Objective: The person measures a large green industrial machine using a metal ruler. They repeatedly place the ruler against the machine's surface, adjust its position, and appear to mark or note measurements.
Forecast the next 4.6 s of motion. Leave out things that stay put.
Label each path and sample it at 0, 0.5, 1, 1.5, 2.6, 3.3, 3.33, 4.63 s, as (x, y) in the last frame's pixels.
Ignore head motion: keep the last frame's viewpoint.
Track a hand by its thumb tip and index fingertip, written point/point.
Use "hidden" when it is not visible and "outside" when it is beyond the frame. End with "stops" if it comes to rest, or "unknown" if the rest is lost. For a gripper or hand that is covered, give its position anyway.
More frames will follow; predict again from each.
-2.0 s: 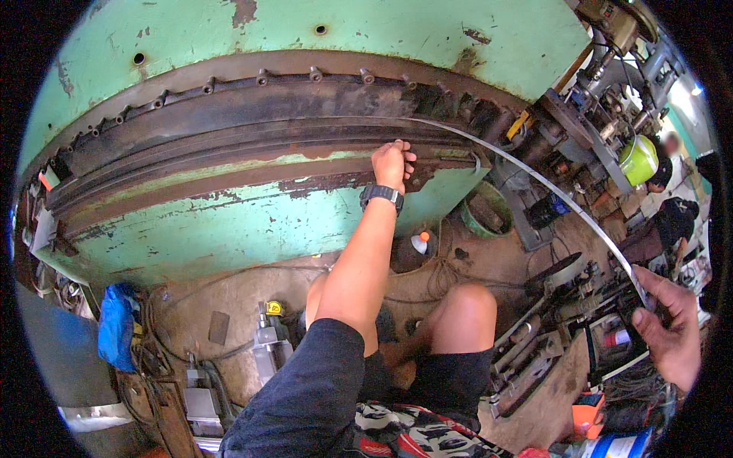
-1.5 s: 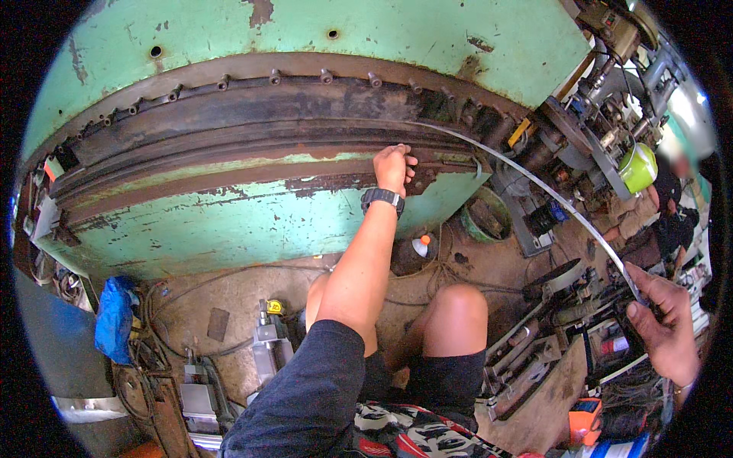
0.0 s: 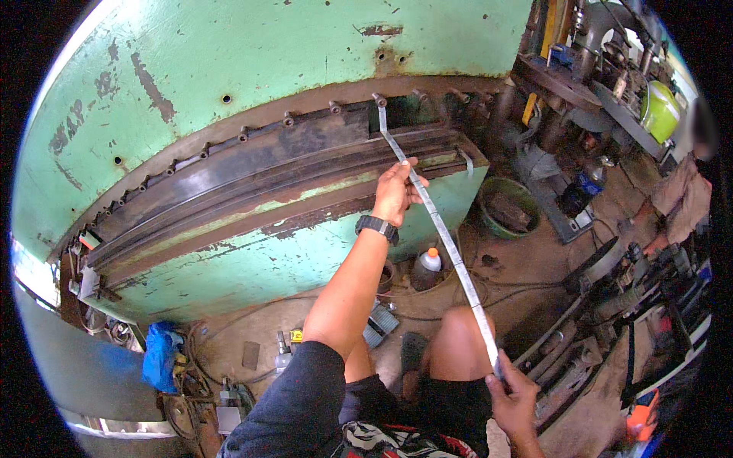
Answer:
long thin metal strip with a bent end: (448, 243) (542, 189) (545, 207) (544, 199) (542, 216) (544, 221) (546, 222) (488, 120)
left hand: (406, 161)/(416, 160) (406, 164)/(416, 167) (389, 167)/(405, 165) (384, 159)/(397, 152) (383, 164)/(392, 153) (391, 175)/(389, 158) (390, 175)/(388, 158) (371, 192)/(373, 180)
right hand: (490, 379)/(503, 355) (672, 307)/(670, 274) (700, 309)/(702, 289) (709, 292)/(711, 276) (691, 309)/(692, 292) (687, 317)/(690, 298) (683, 320)/(688, 302) (700, 169)/(680, 130)

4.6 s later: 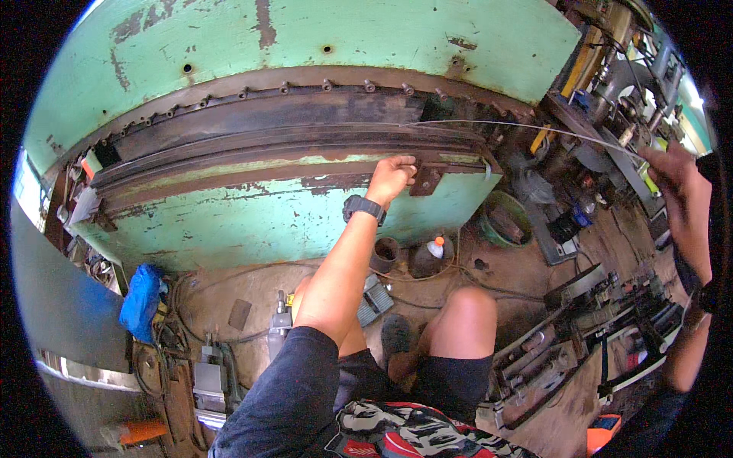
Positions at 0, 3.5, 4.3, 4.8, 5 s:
long thin metal strip with a bent end: (538, 127) (547, 97) (561, 202) (473, 225) (467, 229)
left hand: (414, 169)/(415, 160) (422, 175)/(422, 168) (445, 168)/(444, 164) (434, 148)/(433, 149) (434, 146)/(436, 147)
right hand: (668, 179)/(655, 153) (672, 129)/(649, 112) (625, 289)/(625, 275) (501, 329)/(496, 326) (487, 340)/(479, 340)

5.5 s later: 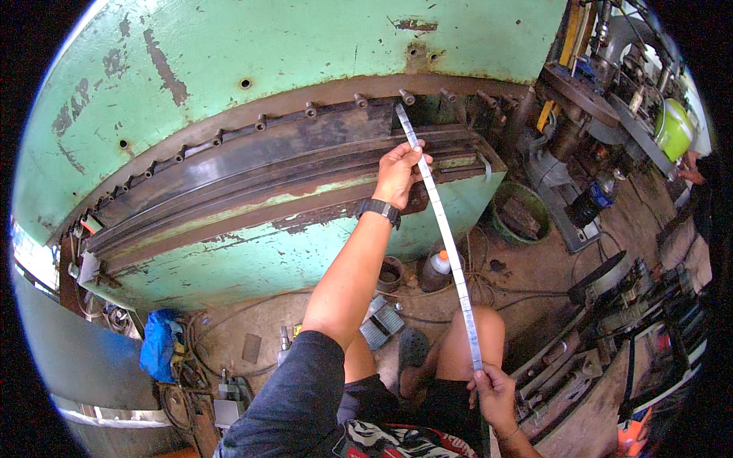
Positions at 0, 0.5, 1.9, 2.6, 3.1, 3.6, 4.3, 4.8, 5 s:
long thin metal strip with a bent end: (451, 250) (483, 236) (374, 301) (304, 340) (291, 316) (309, 288) (376, 180) (369, 165) (371, 164)
left hand: (418, 148)/(424, 145) (447, 138)/(450, 134) (222, 219)/(232, 211) (144, 385)/(149, 370) (151, 441)/(143, 427) (241, 456)/(231, 443) (376, 200)/(377, 193) (373, 175)/(376, 179) (372, 171)/(373, 177)
right hand: (478, 372)/(472, 370) (515, 353)/(512, 350) (528, 356)/(535, 366) (510, 238)/(522, 244) (346, 251)/(370, 253) (356, 234)/(358, 217) (381, 194)/(375, 182) (380, 181)/(373, 175) (374, 190)/(370, 188)

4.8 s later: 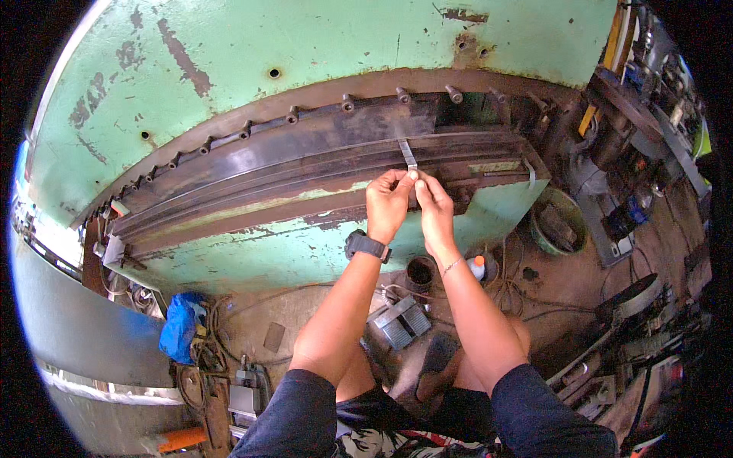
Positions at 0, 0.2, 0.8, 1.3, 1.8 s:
right hand: (422, 182)/(415, 175) (416, 190)/(411, 187) stops

